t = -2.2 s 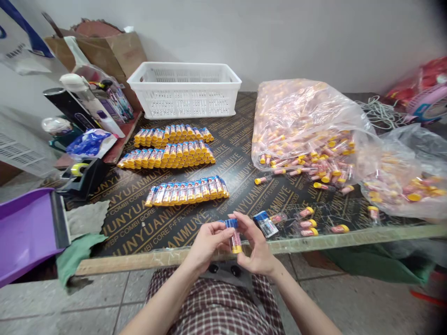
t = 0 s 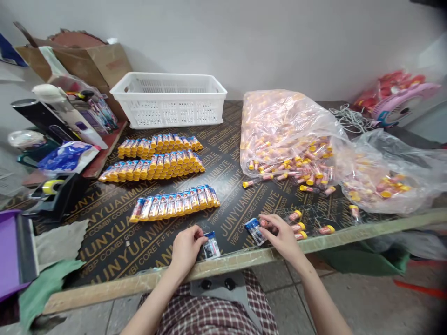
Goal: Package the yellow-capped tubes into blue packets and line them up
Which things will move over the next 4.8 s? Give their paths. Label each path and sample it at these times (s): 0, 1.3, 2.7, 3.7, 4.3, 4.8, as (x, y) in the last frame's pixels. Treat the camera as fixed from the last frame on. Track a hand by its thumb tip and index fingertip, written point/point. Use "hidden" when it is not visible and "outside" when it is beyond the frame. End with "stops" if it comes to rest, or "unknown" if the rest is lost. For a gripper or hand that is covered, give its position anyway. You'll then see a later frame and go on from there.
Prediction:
yellow-capped tube: (265, 223) (232, 233) (221, 242) (228, 257) (154, 211) (140, 208)
blue packet: (211, 245) (206, 227) (207, 229) (225, 249) (156, 206) (141, 205)
left hand: (204, 237)/(203, 242) (202, 222)/(203, 226) (199, 218)/(202, 226) (229, 245)/(229, 243) (162, 201)/(157, 203) (138, 199)/(144, 203)
right hand: (261, 226)/(259, 216) (242, 245)/(237, 232) (232, 252)/(224, 238) (234, 267)/(231, 227) (245, 193)/(246, 179) (248, 188)/(245, 182)

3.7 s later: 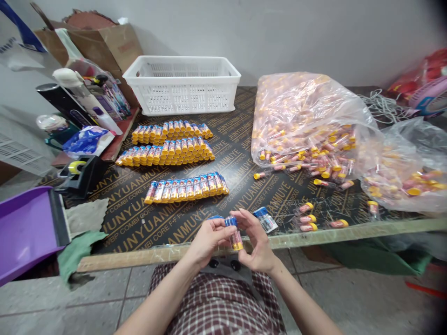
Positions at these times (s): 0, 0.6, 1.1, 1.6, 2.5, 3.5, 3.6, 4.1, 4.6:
yellow-capped tube: (236, 239) (167, 192) (154, 190) (149, 193) stops
blue packet: (234, 232) (168, 188) (154, 187) (149, 191) stops
yellow-capped tube: (262, 174) (262, 174) (259, 174) (273, 164) (244, 213) (235, 218) (229, 224) (231, 239) (235, 241)
blue packet: hidden (217, 228) (217, 228) (217, 228) (216, 225) (213, 209) (214, 212) (230, 232) (233, 234)
left hand: (238, 228)/(237, 227) (174, 183)/(170, 186) (152, 181)/(157, 186) (206, 211)/(205, 211) (212, 218)/(209, 221) (208, 205)/(208, 210) (208, 204)/(210, 211) (232, 224)/(233, 227) (237, 229)/(235, 230)
right hand: (241, 249)/(241, 212) (255, 182)/(257, 168) (257, 178)/(255, 171) (270, 169)/(270, 160) (250, 219)/(250, 212) (244, 233)/(241, 221) (240, 235)/(235, 224) (239, 247)/(241, 210) (240, 252)/(243, 212)

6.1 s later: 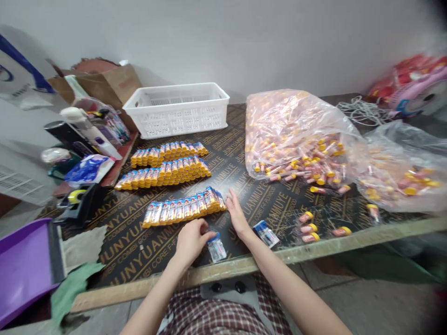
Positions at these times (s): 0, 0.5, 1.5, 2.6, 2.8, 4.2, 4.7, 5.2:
yellow-capped tube: (305, 218) (286, 221) (244, 227) (231, 249) (234, 254) hidden hidden hidden
blue packet: (217, 247) (214, 246) (212, 227) (228, 242) (232, 248) hidden hidden hidden
left hand: (212, 231)/(207, 232) (205, 239)/(206, 241) (210, 221)/(209, 226) (229, 239)/(231, 241) (235, 245)/(235, 247) (203, 202)/(201, 207) (207, 238)/(205, 243) (210, 239)/(205, 242)
right hand: (226, 199)/(227, 189) (292, 209)/(288, 203) (249, 235)/(244, 224) (239, 258)/(237, 223) (241, 267)/(235, 229) (230, 200)/(231, 191) (277, 214)/(276, 202) (300, 222)/(302, 225)

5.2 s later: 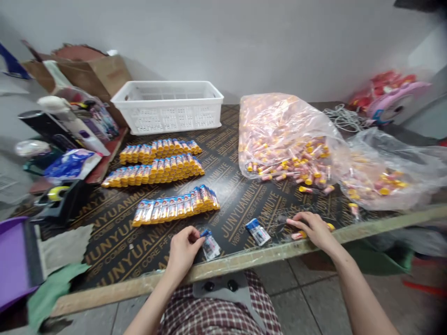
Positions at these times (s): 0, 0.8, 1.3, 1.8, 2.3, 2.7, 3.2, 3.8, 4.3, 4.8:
yellow-capped tube: (292, 221) (226, 228) (218, 242) (224, 255) (224, 253) (182, 200) hidden hidden hidden hidden
blue packet: (210, 244) (202, 224) (208, 231) (222, 248) (221, 246) (180, 195) hidden hidden hidden hidden
yellow-capped tube: (299, 235) (299, 235) (299, 235) (299, 235) (299, 235) (299, 235) (299, 235) (299, 232) (253, 227) (219, 239)
blue packet: hidden hidden hidden hidden hidden (208, 244) (208, 244) (207, 240) (207, 231) (200, 227)
left hand: (204, 236)/(199, 240) (198, 219)/(199, 225) (212, 226)/(211, 220) (227, 243)/(229, 242) (227, 244)/(228, 243) (200, 195)/(189, 188) (201, 218)/(195, 225) (201, 233)/(196, 238) (205, 226)/(202, 225) (193, 221)/(192, 224)
right hand: (291, 220)/(292, 223) (238, 240)/(232, 229) (230, 248)/(222, 231) (232, 266)/(224, 227) (231, 266)/(226, 226) (221, 209)/(227, 194) (218, 212)/(222, 195) (292, 233)/(290, 230) (253, 228)/(252, 223) (229, 249)/(221, 235)

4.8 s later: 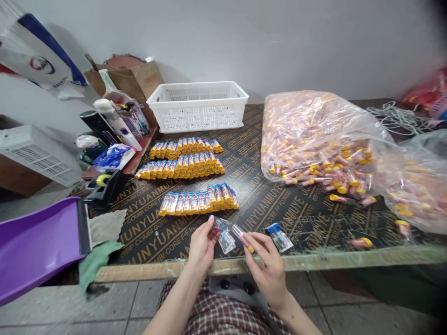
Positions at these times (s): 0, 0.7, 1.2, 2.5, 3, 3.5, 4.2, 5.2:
yellow-capped tube: (242, 238) (238, 244) (238, 240) (244, 256) (219, 224) (201, 196) hidden hidden
blue packet: (221, 224) (220, 224) (218, 223) (242, 249) (218, 218) (199, 191) hidden hidden
yellow-capped tube: (360, 243) (360, 243) (360, 243) (360, 243) (360, 243) (360, 243) (309, 236) (252, 232)
blue packet: hidden hidden hidden hidden (225, 239) (225, 239) (222, 239) (227, 225)
left hand: (214, 217)/(213, 221) (218, 219)/(213, 224) (215, 217)/(210, 223) (246, 243)/(245, 247) (224, 213)/(217, 210) (209, 189)/(203, 190) (215, 231)/(216, 233) (222, 219)/(221, 225)
right hand: (250, 251)/(243, 235) (248, 253)/(236, 239) (248, 252)/(237, 237) (251, 271)/(249, 228) (286, 229)/(298, 203) unknown

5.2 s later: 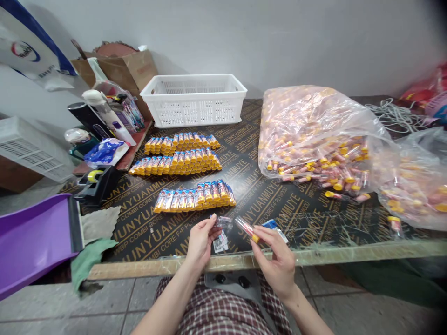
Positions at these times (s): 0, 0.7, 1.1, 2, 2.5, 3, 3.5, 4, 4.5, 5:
yellow-capped tube: (247, 230) (242, 252) (242, 251) hidden hidden hidden hidden hidden hidden hidden
blue packet: (223, 222) (239, 244) (240, 243) hidden hidden hidden hidden hidden hidden hidden
handful of yellow-capped tubes: hidden hidden hidden (350, 183) (326, 188) (302, 213) stops
yellow-capped tube: hidden hidden hidden hidden hidden hidden (349, 209) (248, 225) (239, 233) (232, 243)
blue packet: hidden hidden hidden (222, 236) (227, 237) (229, 241) (228, 240) (219, 224) (214, 224) (224, 233)
left hand: (217, 216)/(217, 222) (243, 240)/(243, 239) (244, 240)/(244, 239) (200, 202)/(192, 204) (218, 232)/(212, 233) (223, 235)/(216, 237) (219, 233)/(219, 237) (218, 226)/(209, 223) (210, 216)/(209, 221) (228, 229)/(226, 221)
right hand: (256, 243)/(252, 233) (249, 263)/(240, 226) (248, 263)/(245, 224) (328, 183)/(344, 179) (330, 180)/(336, 179) (338, 199)/(347, 195) (339, 210)/(347, 195) (256, 236)/(256, 226) (249, 249)/(245, 236) (242, 252)/(235, 233)

